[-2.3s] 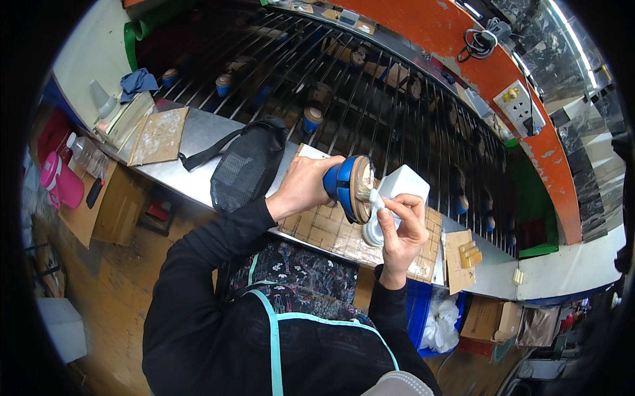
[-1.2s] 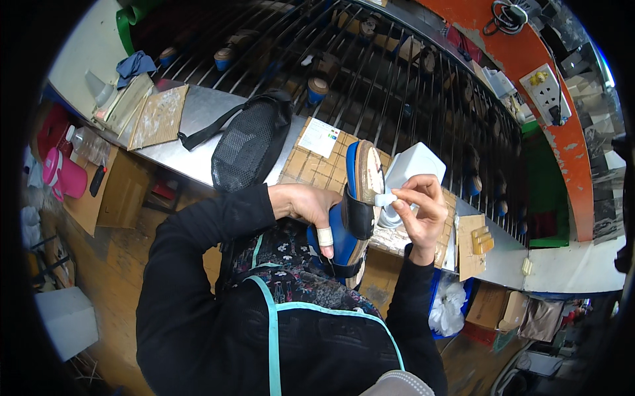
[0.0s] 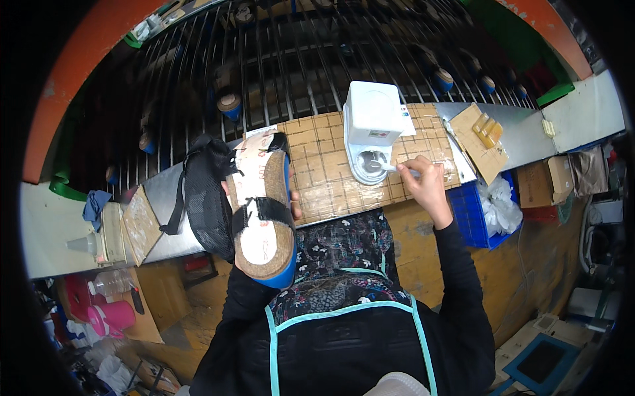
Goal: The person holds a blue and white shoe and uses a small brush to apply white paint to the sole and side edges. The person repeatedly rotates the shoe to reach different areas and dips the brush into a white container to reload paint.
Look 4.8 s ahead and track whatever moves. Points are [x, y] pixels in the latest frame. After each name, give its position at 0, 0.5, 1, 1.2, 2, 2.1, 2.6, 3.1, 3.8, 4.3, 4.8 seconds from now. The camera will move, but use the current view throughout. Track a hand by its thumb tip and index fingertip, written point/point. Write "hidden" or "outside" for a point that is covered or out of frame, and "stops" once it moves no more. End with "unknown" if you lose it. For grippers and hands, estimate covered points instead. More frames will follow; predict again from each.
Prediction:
black-strapped sandal on blue last: [263, 210] [309, 197] [306, 203] [303, 203] [307, 201] [309, 202] [297, 205] [295, 207] [287, 195] [285, 189] [266, 200]
small white brush: [389, 167] [358, 164] [322, 182] [314, 166] [326, 179] [330, 180] [318, 195] [311, 183] [320, 206] [328, 225] [327, 229]
left hand: [212, 184]/[288, 173] [276, 177]/[308, 167] [292, 205]/[299, 176] [290, 209]/[296, 177] [280, 177]/[313, 165] [278, 172]/[315, 162] [261, 181]/[294, 168] [271, 190]/[291, 187] [261, 176]/[283, 166] [255, 166]/[283, 159] [238, 179]/[260, 175]
right hand: [399, 165]/[403, 168] [379, 174]/[380, 168] [339, 191]/[341, 177] [335, 176]/[336, 163] [344, 181]/[343, 166] [347, 176]/[345, 163] [334, 201]/[332, 192] [330, 191]/[332, 179] [336, 211]/[336, 199] [342, 220]/[339, 206] [340, 229]/[337, 220]

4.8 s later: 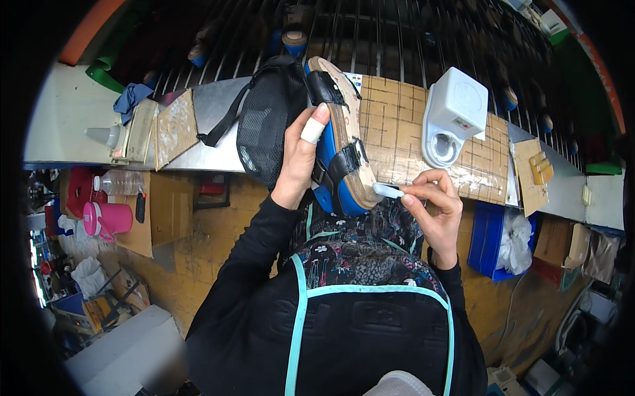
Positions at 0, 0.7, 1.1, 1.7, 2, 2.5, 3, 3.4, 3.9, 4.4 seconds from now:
black-strapped sandal on blue last: [337, 139] [341, 139] [350, 142] [344, 187] [354, 212] [343, 134] [354, 136] [356, 133] [371, 135] [361, 92]
small white brush: [389, 191] [384, 178] [392, 180] [362, 193] [360, 205] [365, 202] [381, 169] [382, 167] [404, 107] [433, 136]
left hand: [320, 106]/[337, 113] [329, 108]/[338, 111] [338, 94]/[359, 100] [355, 158]/[382, 151] [362, 175]/[392, 207] [309, 92]/[353, 90] [341, 106]/[355, 119] [348, 106]/[355, 118] [349, 111]/[367, 113] [339, 81]/[379, 88]
right hand: [402, 196]/[403, 186] [397, 186]/[402, 175] [404, 183]/[407, 171] [379, 186]/[374, 171] [380, 195]/[372, 183] [383, 205]/[385, 191] [393, 177]/[396, 167] [395, 174]/[398, 165] [420, 122]/[422, 114] [439, 149]/[445, 142]

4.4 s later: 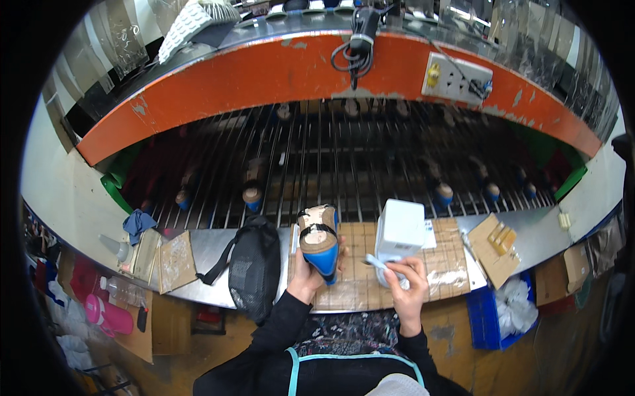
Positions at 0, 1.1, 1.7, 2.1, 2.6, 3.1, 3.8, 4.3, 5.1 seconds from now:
black-strapped sandal on blue last: [319, 241] [316, 187] stops
small white brush: [378, 264] [451, 217] [454, 174] [508, 213] [413, 289] [402, 266] [409, 274] [368, 290] [358, 258]
black-strapped sandal on blue last: [442, 188] [442, 188] [437, 191] [459, 206] [332, 313] [249, 307] [314, 306] [336, 290] [329, 293]
left hand: [302, 233]/[335, 232] [303, 202]/[315, 206] [330, 203]/[350, 195] [316, 207]/[356, 201] [335, 339]/[351, 297] [281, 320]/[228, 276] [302, 289]/[296, 264] [337, 280]/[331, 274] [330, 288]/[328, 287]
right hand: [385, 273]/[389, 266] [452, 228]/[449, 230] [437, 188]/[452, 185] [487, 227]/[493, 228] [416, 293]/[415, 298] [413, 271]/[417, 270] [416, 276]/[413, 280] [375, 298]/[380, 287] [372, 268]/[376, 257]

